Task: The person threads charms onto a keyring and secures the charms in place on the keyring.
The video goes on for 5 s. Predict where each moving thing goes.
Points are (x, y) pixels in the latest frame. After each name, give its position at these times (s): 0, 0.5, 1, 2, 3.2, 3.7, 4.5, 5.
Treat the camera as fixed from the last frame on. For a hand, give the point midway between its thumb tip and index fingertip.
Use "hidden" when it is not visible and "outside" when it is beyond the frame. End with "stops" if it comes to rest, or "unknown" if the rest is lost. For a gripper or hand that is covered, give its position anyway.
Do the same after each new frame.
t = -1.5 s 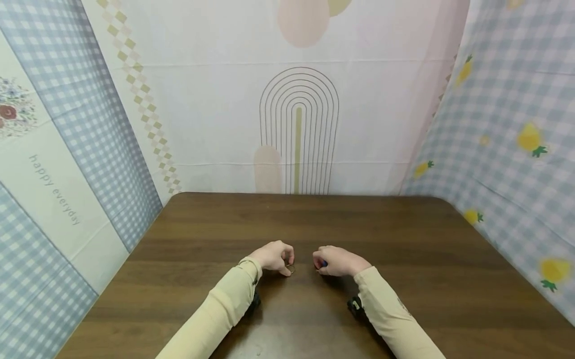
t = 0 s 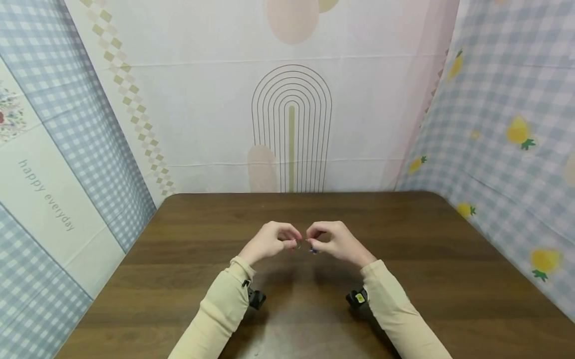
metal keyring: (297, 243) (298, 231) (302, 228) (298, 225) (301, 229) (301, 228) (306, 225) (302, 229)
blue charm with short chain: (313, 250) (312, 241) (317, 240) (308, 240) (309, 245) (308, 246) (312, 237) (310, 237)
left hand: (301, 242) (301, 228) (302, 225) (301, 222) (304, 229) (304, 227) stops
right hand: (309, 240) (310, 232) (314, 231) (307, 229) (309, 233) (309, 234) (313, 224) (310, 226)

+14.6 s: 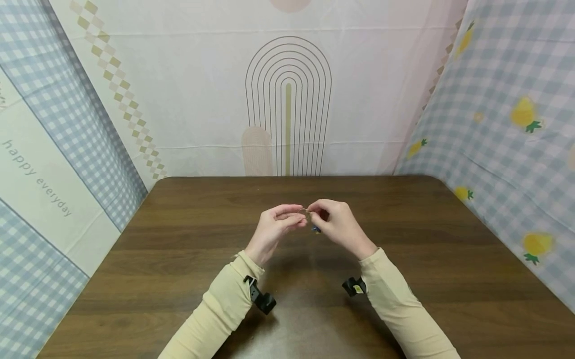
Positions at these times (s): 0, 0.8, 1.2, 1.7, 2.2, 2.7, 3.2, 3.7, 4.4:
metal keyring: (305, 214) (303, 215) (303, 214) (302, 218) (295, 215) (293, 217) (290, 220) (287, 247) (286, 258)
blue charm with short chain: (316, 229) (317, 229) (316, 230) (317, 233) (319, 217) (316, 218) (313, 219) (308, 246) (305, 258)
left hand: (304, 212) (305, 214) (303, 212) (305, 214) (297, 211) (294, 213) (291, 217) (288, 243) (285, 255)
right hand: (311, 214) (310, 214) (309, 214) (309, 218) (309, 223) (315, 217) (317, 217) (313, 242) (311, 253)

